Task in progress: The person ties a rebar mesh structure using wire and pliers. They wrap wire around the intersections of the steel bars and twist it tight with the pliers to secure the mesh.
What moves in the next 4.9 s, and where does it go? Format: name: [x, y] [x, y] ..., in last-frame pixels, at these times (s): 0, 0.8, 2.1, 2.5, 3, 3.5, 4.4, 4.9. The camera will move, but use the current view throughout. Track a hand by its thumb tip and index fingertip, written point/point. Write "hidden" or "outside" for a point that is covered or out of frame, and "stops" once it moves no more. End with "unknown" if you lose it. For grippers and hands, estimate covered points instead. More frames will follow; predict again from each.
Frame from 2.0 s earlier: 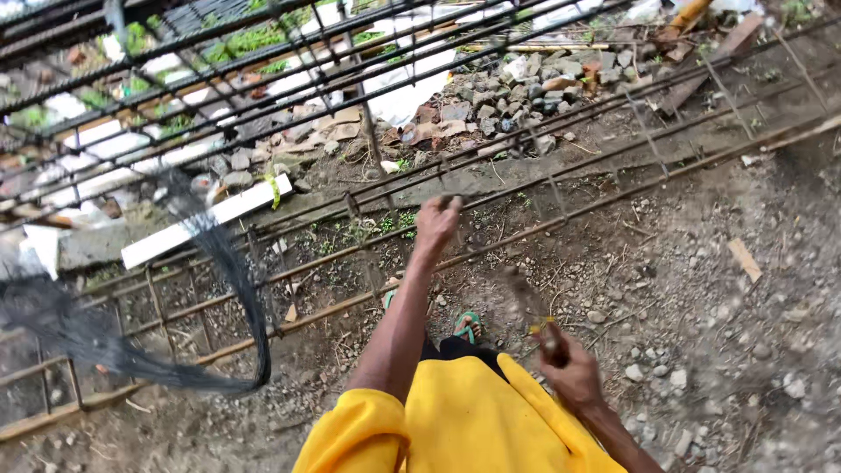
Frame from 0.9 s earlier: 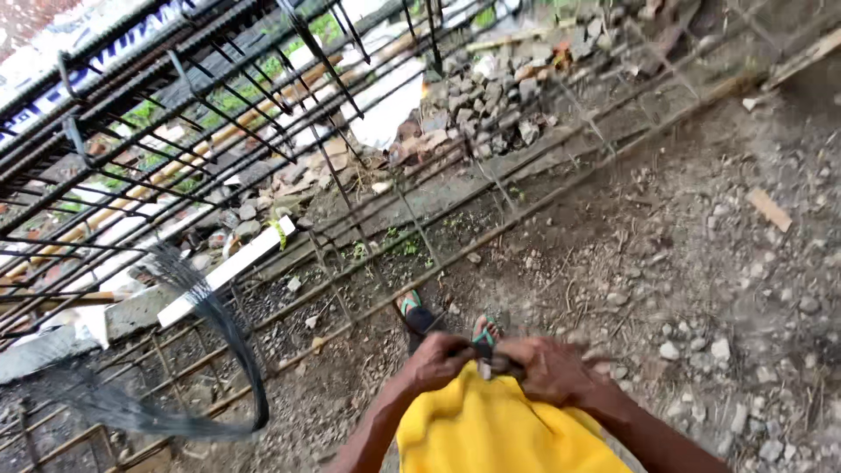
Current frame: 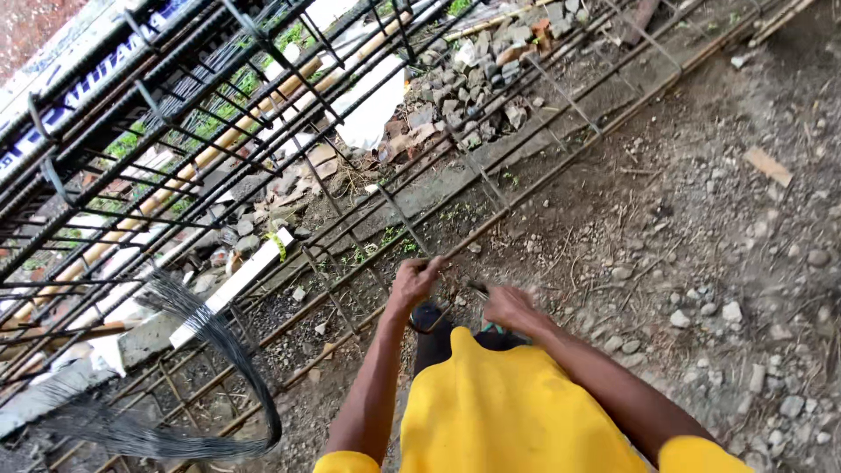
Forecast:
red-handled pliers: [484, 290] [461, 280] [453, 274] [452, 272] [459, 272] [519, 304] [545, 312] [484, 287]
left hand: [442, 258]/[443, 273] [440, 257]/[439, 280] [438, 260]/[438, 282] [435, 259]/[436, 281] [435, 260]/[437, 280] [436, 274]/[432, 279] [441, 273]/[426, 285] [443, 277]/[433, 281]
right hand: [484, 309]/[480, 283] [467, 298]/[469, 290] [442, 272]/[443, 274] [443, 274]/[443, 277] [451, 277]/[452, 276] [512, 318]/[518, 306] [535, 315]/[542, 310] [467, 288]/[477, 298]

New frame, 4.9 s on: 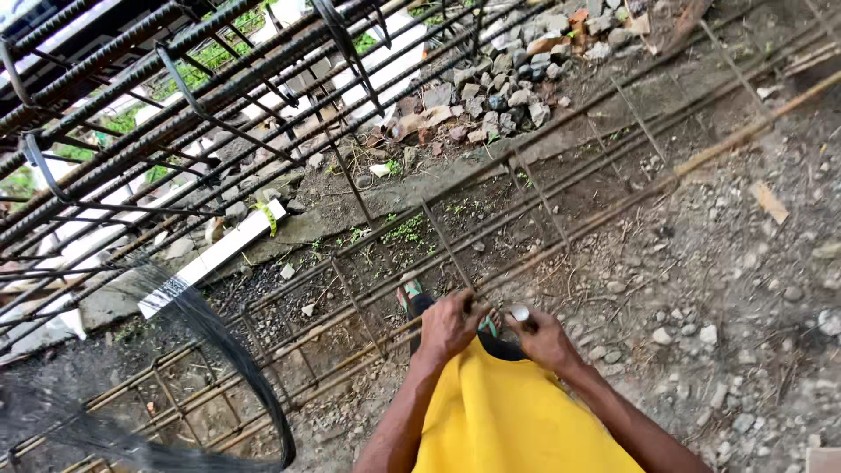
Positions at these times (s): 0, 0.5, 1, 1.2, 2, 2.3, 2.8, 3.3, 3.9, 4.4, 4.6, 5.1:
red-handled pliers: [524, 321] [507, 304] [511, 312] [511, 324] [505, 307] [497, 299] [494, 298] [501, 295] [503, 303] [518, 317] [514, 316] [502, 339]
left hand: [488, 310]/[474, 310] [458, 281]/[459, 281] [458, 285]/[467, 286] [457, 285]/[464, 286] [487, 304]/[488, 299] [480, 285]/[472, 290] [473, 282]/[463, 285] [480, 293]/[477, 299] [485, 293]/[478, 309] [482, 287]/[478, 298] stops
right hand: [507, 320]/[515, 330] [501, 316]/[493, 295] [484, 298]/[486, 304] [489, 304]/[490, 309] [475, 299]/[473, 302] [477, 308]/[475, 306] [482, 296]/[481, 303] [484, 294]/[483, 298] [492, 305]/[492, 314] [490, 326]/[483, 306] [487, 299]/[492, 310] [485, 295]/[488, 300]

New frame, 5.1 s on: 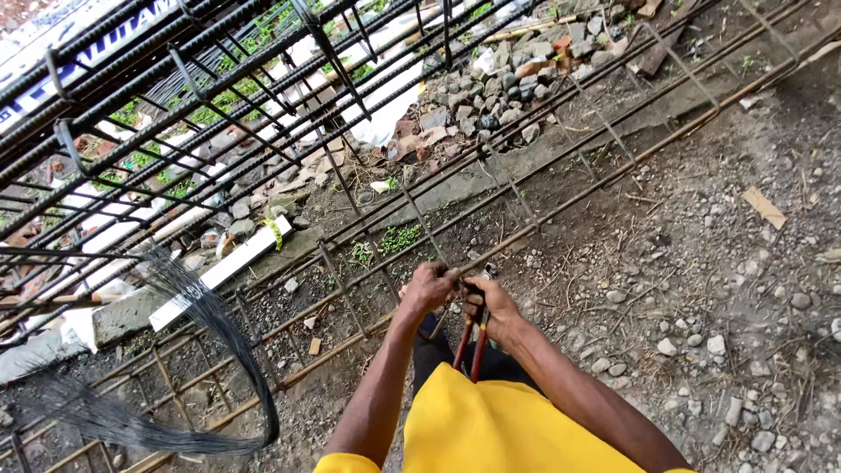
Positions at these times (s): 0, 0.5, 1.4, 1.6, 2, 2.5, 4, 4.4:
red-handled pliers: [478, 319] [487, 324] [542, 304] [528, 311] [517, 307] [516, 307] [514, 347] [515, 344]
left hand: [456, 273]/[457, 288] [466, 302]/[469, 295] [466, 288]/[476, 298] [471, 294]/[484, 303] [472, 296]/[481, 300] [473, 297]/[481, 300] [492, 286]/[504, 302] [495, 296]/[508, 300]
right hand: [462, 278]/[465, 283] [470, 283]/[474, 292] [514, 298]/[517, 311] [523, 348]/[515, 336] [541, 330]/[503, 289] [542, 321]/[497, 288] [516, 340]/[531, 382] [535, 335]/[522, 381]

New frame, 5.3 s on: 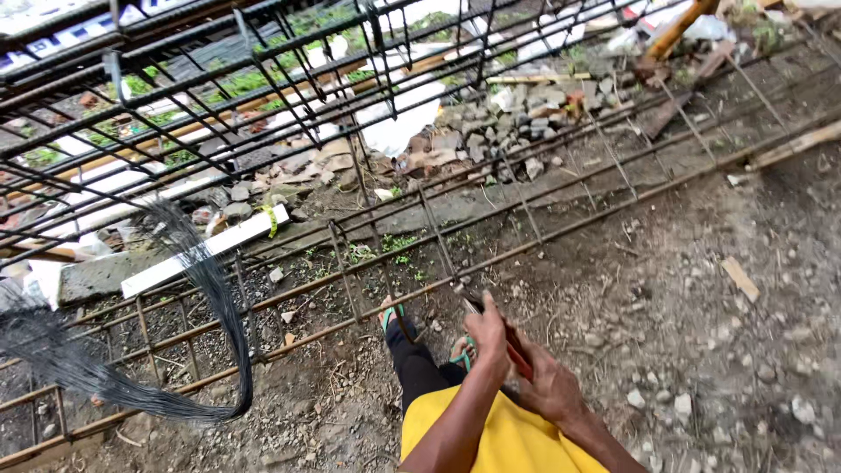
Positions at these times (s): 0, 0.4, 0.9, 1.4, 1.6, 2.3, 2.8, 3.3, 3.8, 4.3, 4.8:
red-handled pliers: [506, 340] [502, 333] [497, 337] [501, 331] [498, 330] [546, 356] [555, 344] [566, 330] [418, 271] [283, 314] [273, 318]
left hand: [486, 295]/[498, 315] [482, 297]/[496, 305] [491, 296]/[498, 306] [509, 295]/[493, 308] [503, 294]/[501, 310] [505, 346]/[491, 353] [260, 339]/[192, 333] [254, 333]/[254, 335] [252, 329]/[207, 314] [258, 330]/[265, 318] [271, 329]/[281, 330]
right hand: [517, 374]/[517, 333] [524, 373]/[526, 329] [506, 365]/[501, 356] [502, 384]/[508, 336] [500, 361]/[503, 344] [552, 384]/[559, 365] unknown

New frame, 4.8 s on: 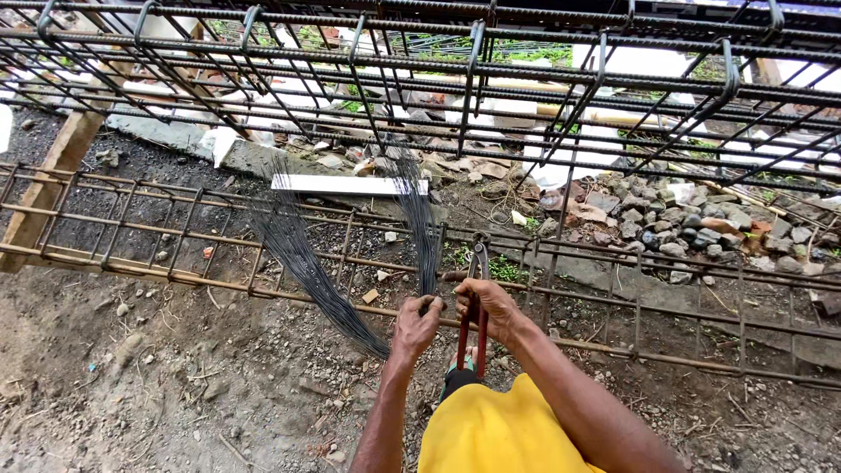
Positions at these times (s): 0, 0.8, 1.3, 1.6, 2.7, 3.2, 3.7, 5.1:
red-handled pliers: [476, 302] [511, 314] [543, 357] [604, 374] outside [715, 460] outside outside
long rusty rebar cage: [552, 292] [552, 292] [534, 295] [535, 297] [649, 315] stops
left hand: [441, 302]/[442, 306] [439, 331]/[425, 317] [460, 347]/[428, 344] [442, 350]/[426, 352] [607, 436]/[624, 419] [730, 415]/[733, 410] [673, 311]/[685, 308] outside
right hand: [457, 288]/[468, 287] [483, 294]/[481, 296] [518, 333]/[507, 348] [590, 346]/[589, 352] outside outside outside outside/[834, 462]

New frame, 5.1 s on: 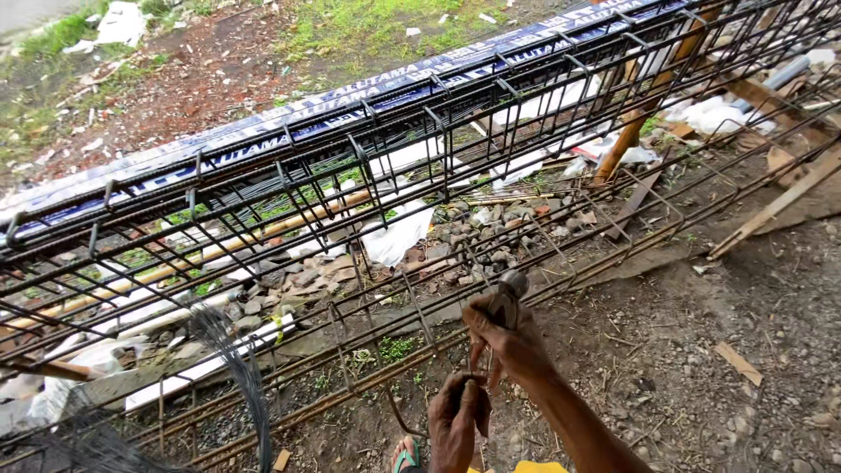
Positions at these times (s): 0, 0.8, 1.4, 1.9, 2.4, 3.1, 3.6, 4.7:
red-handled pliers: [501, 315] [496, 337] [509, 333] [498, 341] [503, 348] [480, 402] [497, 344] [480, 413]
short piece of thin tie wire: [473, 368] [473, 368] [484, 372] [477, 376] [474, 382] [458, 360] [467, 365] [307, 312]
left hand: [474, 381]/[487, 383] [480, 383]/[496, 385] [470, 388]/[485, 382] [469, 391]/[486, 387] [472, 394]/[487, 397] [449, 361]/[461, 364] [461, 376]/[473, 379] [304, 323]/[318, 327]
right hand: [467, 321]/[467, 329] [463, 344]/[470, 361] [474, 335]/[477, 357] [467, 349]/[477, 367] [464, 354]/[462, 362] [470, 404]/[469, 402] [476, 350]/[473, 358] [477, 411]/[469, 425]

